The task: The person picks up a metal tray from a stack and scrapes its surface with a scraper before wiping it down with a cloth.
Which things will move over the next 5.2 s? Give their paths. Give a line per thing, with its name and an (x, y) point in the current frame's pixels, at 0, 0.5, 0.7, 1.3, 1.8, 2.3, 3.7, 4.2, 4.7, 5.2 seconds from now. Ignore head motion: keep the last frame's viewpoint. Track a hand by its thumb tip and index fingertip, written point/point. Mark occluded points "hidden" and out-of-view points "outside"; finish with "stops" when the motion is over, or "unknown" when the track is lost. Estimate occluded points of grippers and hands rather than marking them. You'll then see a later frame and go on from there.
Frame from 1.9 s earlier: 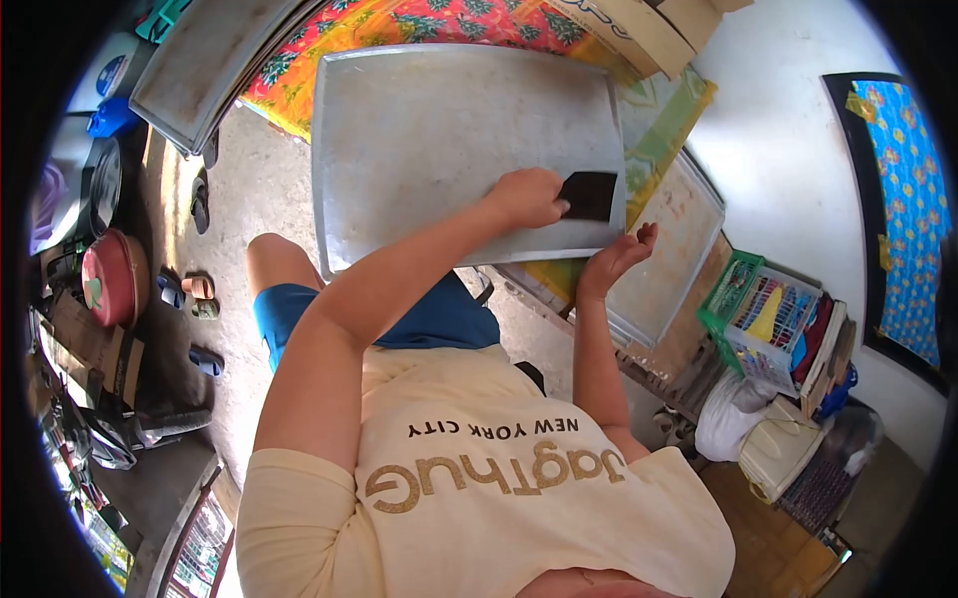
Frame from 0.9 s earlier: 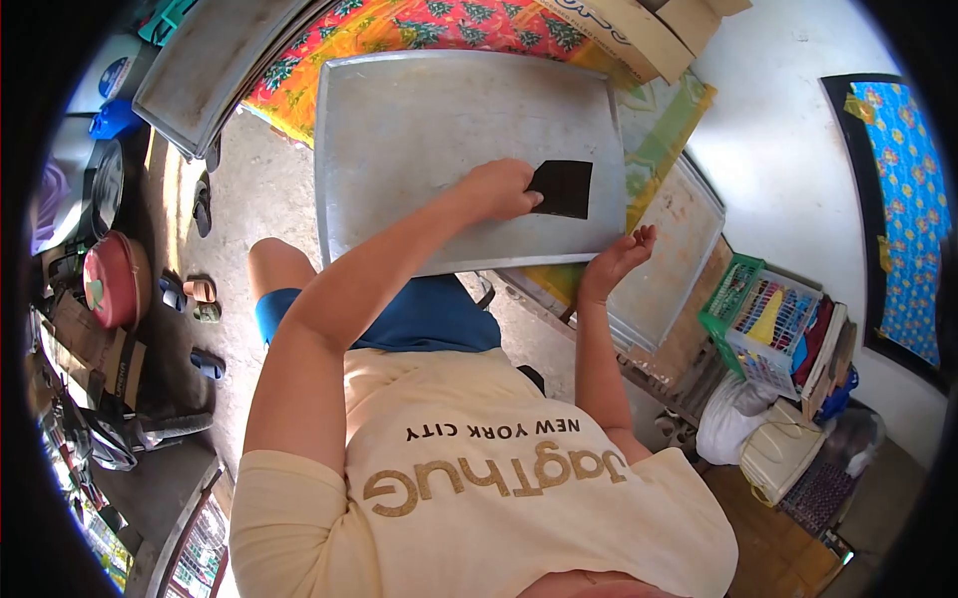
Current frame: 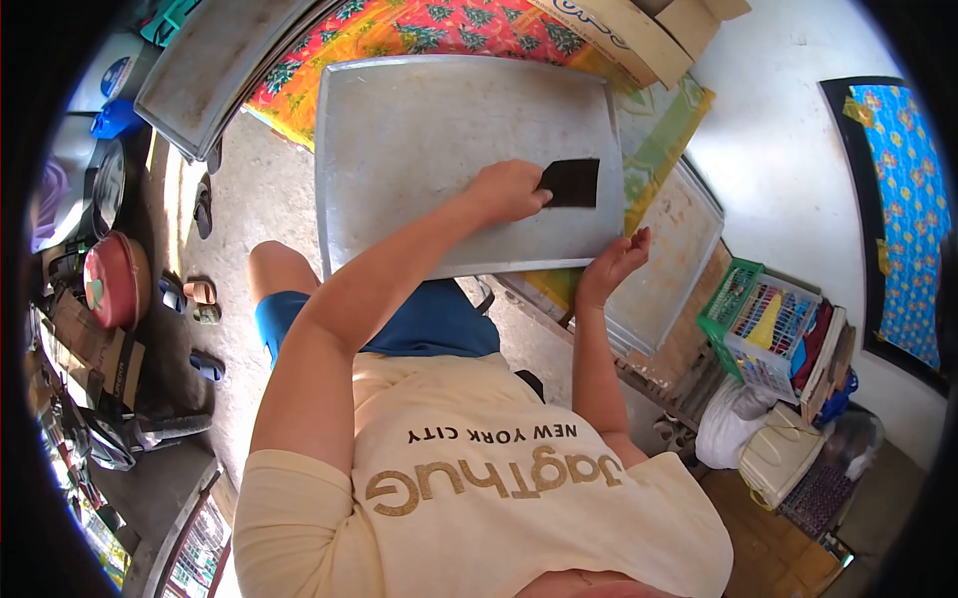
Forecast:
flat black scraper: (570, 184) (572, 148) (578, 153) (560, 169) (539, 128) (530, 125) (532, 113) (533, 100) (518, 103) (507, 116)
left hand: (547, 202)/(531, 193) (551, 158)/(536, 152) (557, 162)/(541, 156) (538, 173)/(524, 168) (518, 152)/(503, 146) (511, 139)/(491, 137) (509, 122)/(490, 121) (514, 118)/(493, 115) (498, 122)/(479, 121) (483, 122)/(469, 120)

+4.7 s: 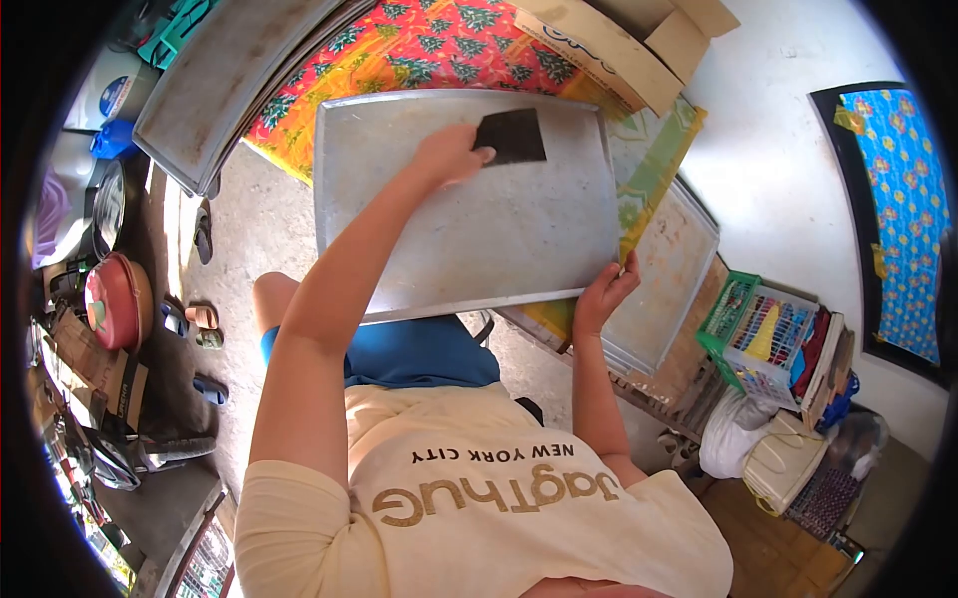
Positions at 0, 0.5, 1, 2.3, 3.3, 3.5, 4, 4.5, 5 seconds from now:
flat black scraper: (512, 138) (501, 152) (530, 140) (568, 137) (563, 107) (566, 106) (545, 93) (538, 114) (547, 122)
left hand: (493, 158)/(473, 157) (478, 160)/(464, 157) (510, 159)/(495, 156) (550, 148)/(529, 144) (549, 122)/(532, 119) (553, 124)/(535, 120) (536, 114)/(517, 109) (527, 133)/(513, 128) (528, 132)/(511, 125)

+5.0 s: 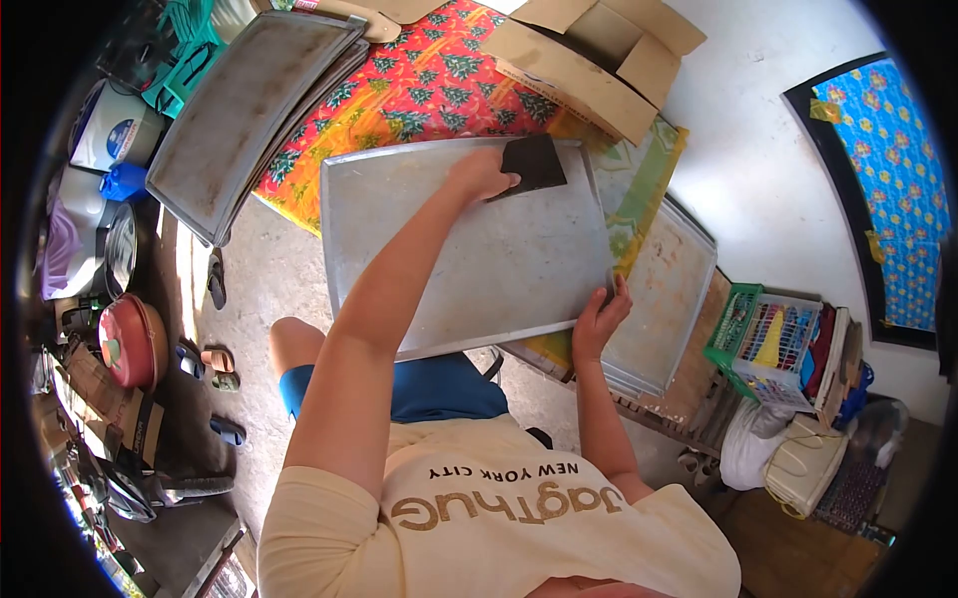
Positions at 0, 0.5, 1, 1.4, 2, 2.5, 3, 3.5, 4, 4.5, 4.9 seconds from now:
flat black scraper: (533, 163) (532, 153) (530, 147) (531, 139) (521, 138) (502, 145) (514, 143) (513, 173) (465, 171) (471, 161) (476, 156)
left hand: (516, 175)/(500, 169) (518, 172)/(500, 165) (520, 168)/(501, 165) (521, 157)/(501, 153) (517, 158)/(499, 156) (491, 168)/(478, 169) (503, 163)/(486, 160) (495, 186)/(477, 181) (451, 195)/(434, 198) (459, 184)/(439, 187) (465, 175)/(446, 177)

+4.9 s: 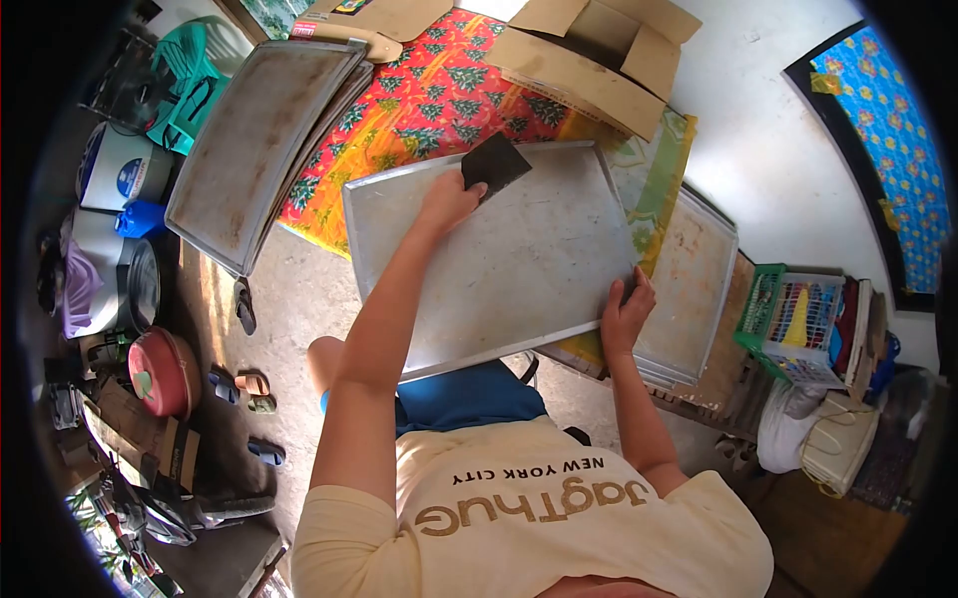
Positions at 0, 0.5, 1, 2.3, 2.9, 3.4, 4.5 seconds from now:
flat black scraper: (494, 166) (514, 157) (547, 160) (587, 277) (593, 279) (595, 291) (363, 170)
left hand: (485, 186)/(467, 190) (506, 177)/(484, 179) (533, 177)/(516, 175) (566, 294)/(554, 286) (571, 300)/(558, 291) (576, 300)/(559, 293) (378, 170)/(372, 189)

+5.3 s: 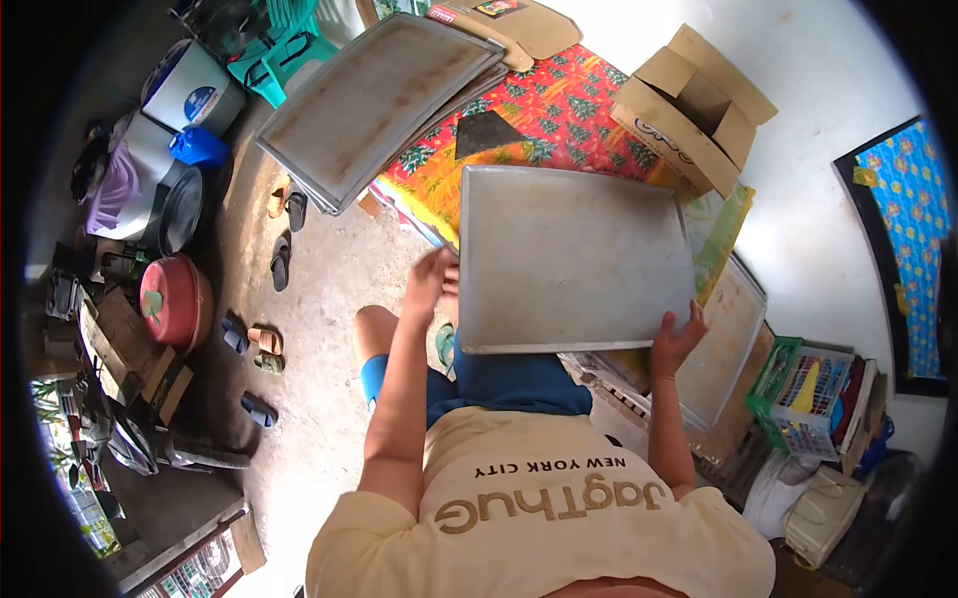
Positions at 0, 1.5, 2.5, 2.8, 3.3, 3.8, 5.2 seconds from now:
dark red cloth: hidden (534, 308) (509, 282) (519, 216) (694, 244) (678, 235) (615, 336)
left hand: (447, 250)/(458, 256) (450, 227)/(473, 220) (466, 311)/(473, 311) (473, 317)/(474, 314) (473, 315)/(475, 315) (466, 290)/(456, 269) (475, 275)/(470, 255)
right hand: (667, 311)/(692, 302) (522, 274)/(529, 247) (471, 282)/(463, 255) (485, 201)/(490, 175) (679, 219)/(692, 209) (662, 213)/(667, 192) (584, 356)/(569, 349)

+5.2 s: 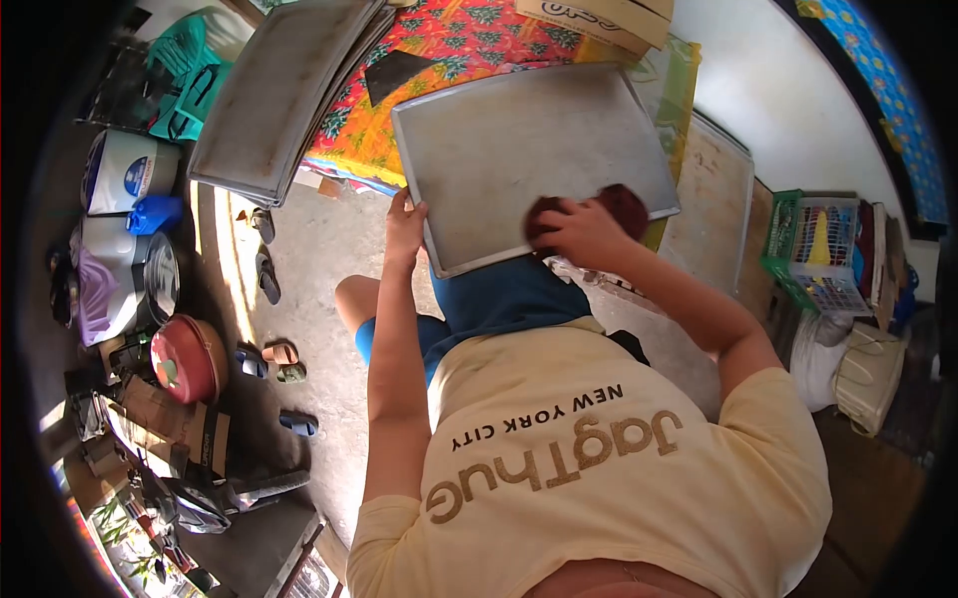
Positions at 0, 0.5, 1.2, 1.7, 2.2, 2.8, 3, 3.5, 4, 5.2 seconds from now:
dark red cloth: (588, 218) (724, 189) (668, 139) (548, 135) (688, 119) (633, 102) (662, 163) (713, 261) (658, 173) (465, 211)
left hand: (424, 204)/(414, 188) (418, 197)/(408, 182) (418, 194)/(400, 182) (417, 197)/(398, 183) (416, 199)/(400, 184) (414, 200)/(393, 183) (414, 198)/(394, 181) (419, 193)/(404, 176) (420, 192)/(404, 173) (378, 193)/(415, 206)
right hand: (562, 249)/(543, 246) (701, 188)/(695, 174) (648, 123)/(647, 102) (512, 134)/(500, 118) (672, 93)/(669, 82) (615, 91)/(615, 75) (646, 160)/(644, 139) (688, 239)/(688, 232) (634, 156)/(645, 134) (431, 239)/(414, 226)

